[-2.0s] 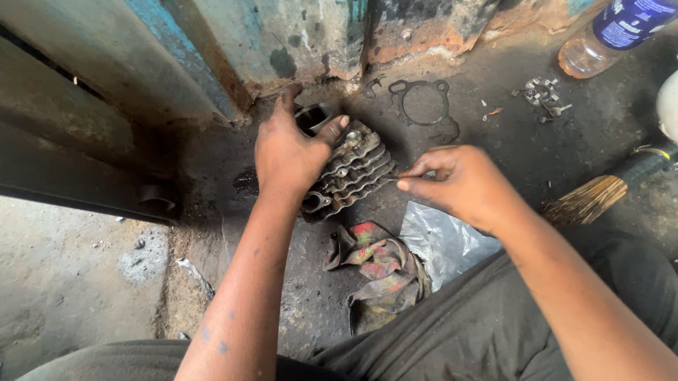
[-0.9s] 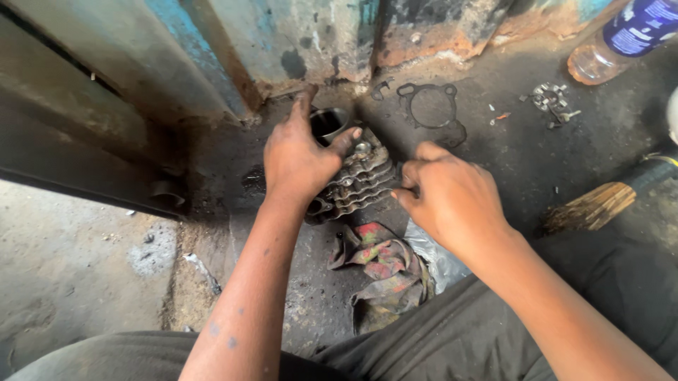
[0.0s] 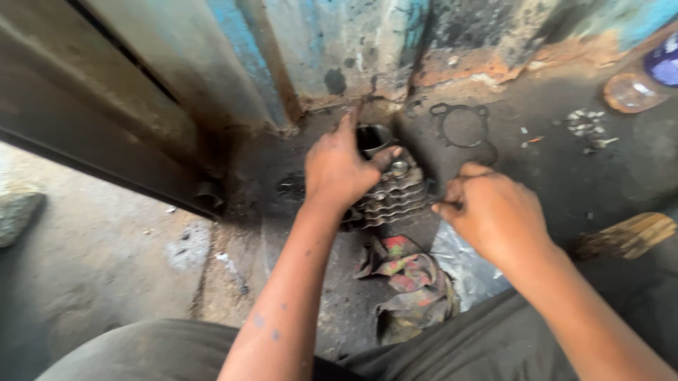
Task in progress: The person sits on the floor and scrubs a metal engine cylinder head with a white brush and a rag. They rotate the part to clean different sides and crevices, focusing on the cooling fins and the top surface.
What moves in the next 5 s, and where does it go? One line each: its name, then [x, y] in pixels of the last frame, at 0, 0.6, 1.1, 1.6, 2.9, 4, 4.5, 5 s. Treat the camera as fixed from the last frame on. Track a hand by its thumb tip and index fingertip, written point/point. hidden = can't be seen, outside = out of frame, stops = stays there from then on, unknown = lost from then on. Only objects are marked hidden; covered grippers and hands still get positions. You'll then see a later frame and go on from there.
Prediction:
finned metal engine cylinder: [386, 184] [380, 178] [377, 179] [375, 178] [374, 178] stops
flat silver scraper blade: [440, 201] [456, 205] [442, 202] [437, 202] [434, 204] stops
right hand: [439, 209]/[451, 198] [458, 213]/[470, 201] [437, 210]/[448, 199] [437, 211]/[450, 208] [432, 213]/[444, 210] stops

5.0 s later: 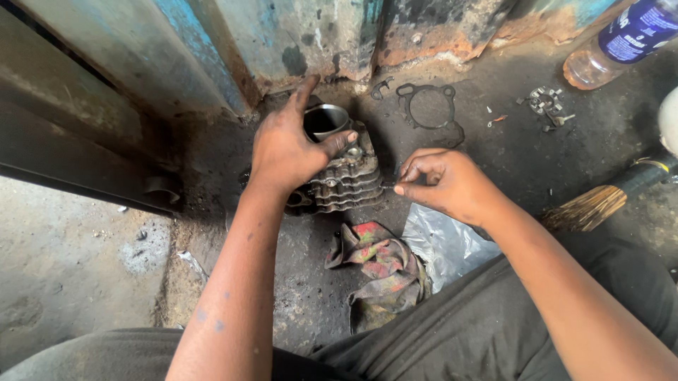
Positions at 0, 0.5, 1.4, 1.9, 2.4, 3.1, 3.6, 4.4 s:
finned metal engine cylinder: [335, 165] [337, 166] [367, 141] [345, 127] [344, 129] [355, 130] [352, 135] [345, 137]
flat silver scraper blade: [398, 186] [398, 186] [396, 184] [402, 165] [422, 143] [338, 175] [336, 178] [332, 184]
left hand: [354, 140]/[310, 75] [351, 150]/[313, 87] [350, 128]/[318, 97] [348, 99]/[296, 102] [344, 102]/[295, 122] [356, 103]/[311, 91] [353, 105]/[297, 110] [354, 103]/[289, 86]
right hand: [401, 194]/[412, 193] [396, 194]/[403, 183] [393, 189]/[397, 175] [396, 170]/[399, 162] [417, 146]/[419, 132] [343, 196]/[346, 187] [334, 200]/[339, 198] [337, 195]/[345, 190]

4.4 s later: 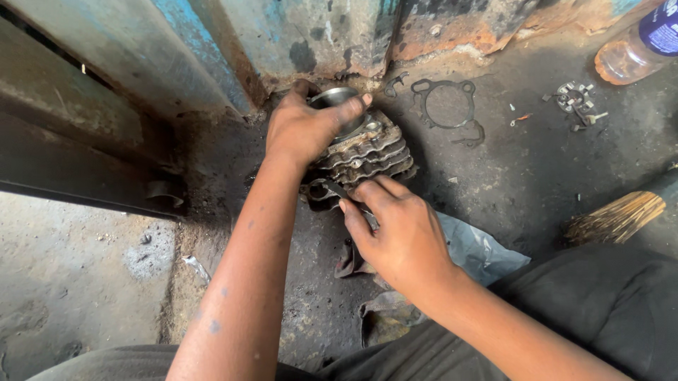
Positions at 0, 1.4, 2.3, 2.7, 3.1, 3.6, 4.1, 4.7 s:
finned metal engine cylinder: [356, 150] [359, 151] [361, 146] [351, 156] [351, 156] [351, 156] [351, 156] [337, 176]
flat silver scraper blade: [341, 194] [329, 216] [350, 192] [360, 190] [371, 188] [387, 184] [382, 189] [427, 126]
left hand: [367, 105]/[297, 86] [376, 108]/[314, 93] [365, 100]/[317, 99] [261, 96]/[262, 99] [221, 77]/[253, 75] [248, 81]/[313, 63] [254, 83]/[315, 74] [340, 153]/[313, 122]
right hand: [346, 206]/[355, 200] [333, 231]/[344, 228] [358, 201]/[370, 196] [343, 212]/[343, 206] [336, 240]/[339, 230] [418, 178]/[400, 207] [409, 188]/[407, 216] [437, 132]/[433, 147]

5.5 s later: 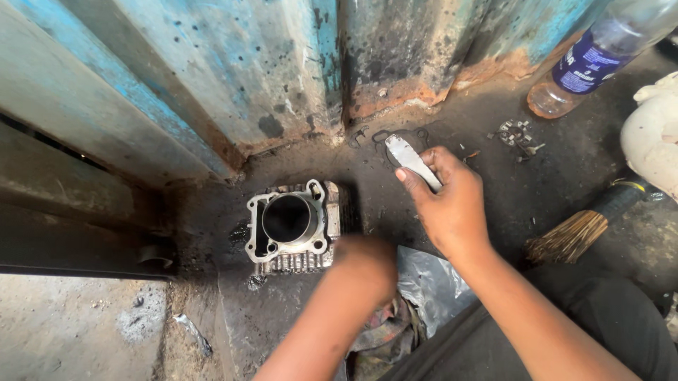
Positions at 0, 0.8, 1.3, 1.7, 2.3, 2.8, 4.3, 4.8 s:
flat silver scraper blade: [411, 162] [399, 159] [405, 169] [402, 183] [406, 182] hidden [463, 154] [421, 171]
dirty multicoloured rag: [386, 328] [371, 190] [385, 189] [377, 194] [379, 195] [385, 194] [390, 285] [390, 285]
left hand: [389, 296]/[380, 275] [342, 152]/[357, 148] [378, 166]/[372, 151] [377, 161]/[379, 162] [382, 162]/[385, 161] [392, 164]/[394, 163] [393, 165]/[410, 194] [269, 137]/[275, 136]
right hand: [400, 172]/[415, 172] [400, 172]/[401, 179] [397, 178]/[400, 187] [392, 187]/[391, 188] [396, 183]/[397, 180] [400, 182]/[403, 191] [474, 151]/[466, 141] [421, 167]/[416, 167]

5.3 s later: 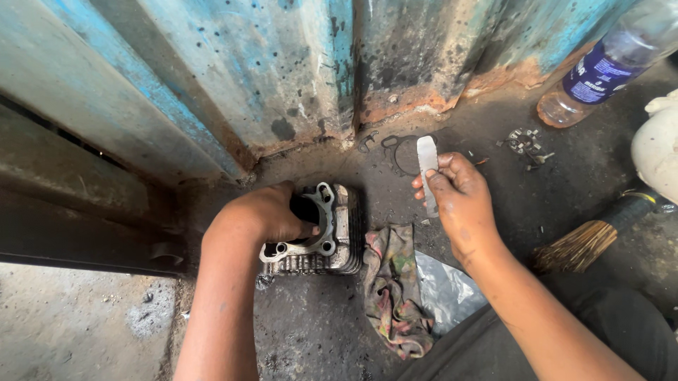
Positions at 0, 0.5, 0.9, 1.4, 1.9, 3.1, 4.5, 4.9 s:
finned metal engine cylinder: [311, 230] [316, 230] [320, 240] [308, 205] [321, 208] [293, 199] [288, 209] [287, 205]
flat silver scraper blade: [429, 175] [427, 176] [428, 178] [412, 174] [389, 192] [328, 207] [339, 195] [419, 160]
left hand: [316, 235]/[293, 198] [322, 248]/[306, 193] [314, 212]/[285, 188] [285, 153]/[269, 158] [302, 157]/[270, 160] [254, 170]/[252, 190] [250, 179]/[249, 199] [253, 169]/[260, 188]
right hand: [429, 173]/[427, 169] [426, 171]/[425, 170] [428, 172]/[423, 173] [412, 182]/[411, 178] [394, 199]/[392, 192] [338, 211]/[340, 219] [355, 212]/[349, 212] [417, 168]/[412, 170]

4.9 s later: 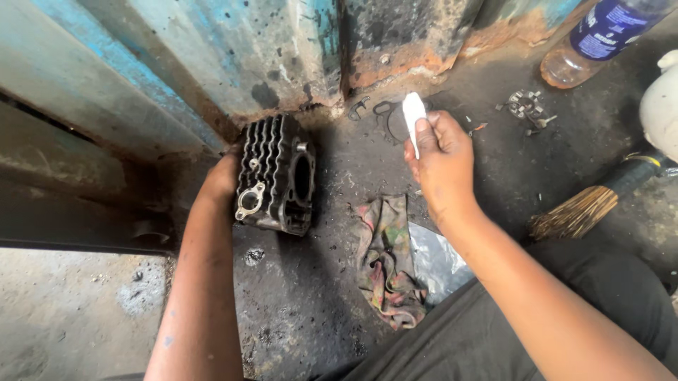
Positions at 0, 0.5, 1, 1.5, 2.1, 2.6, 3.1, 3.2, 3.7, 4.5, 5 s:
finned metal engine cylinder: [274, 175] [284, 166] [288, 167] [328, 194] [326, 197] [347, 191] [345, 199] [345, 210] [329, 203] [323, 197] [324, 189]
flat silver scraper blade: [415, 123] [371, 168] [332, 209] [375, 187] hidden hidden [383, 167] [382, 175] [396, 144] [375, 165] [360, 179]
left hand: [239, 138]/[249, 159] [244, 133]/[236, 158] [247, 128]/[242, 155] [303, 146]/[265, 144] [298, 148]/[263, 148] [320, 119]/[301, 120] [345, 191]/[318, 155] [338, 177]/[318, 152] [302, 154]/[275, 165] [298, 146]/[271, 156] [284, 158]/[267, 160]
right hand: [413, 132]/[407, 134] [324, 221]/[323, 223] [342, 208]/[340, 217] [372, 179]/[374, 190] [368, 192]/[369, 193] [395, 181]/[380, 184] [382, 173]/[355, 181] [386, 169]/[355, 178] [402, 156]/[409, 154] [377, 208]/[382, 205] [371, 207]/[371, 206]

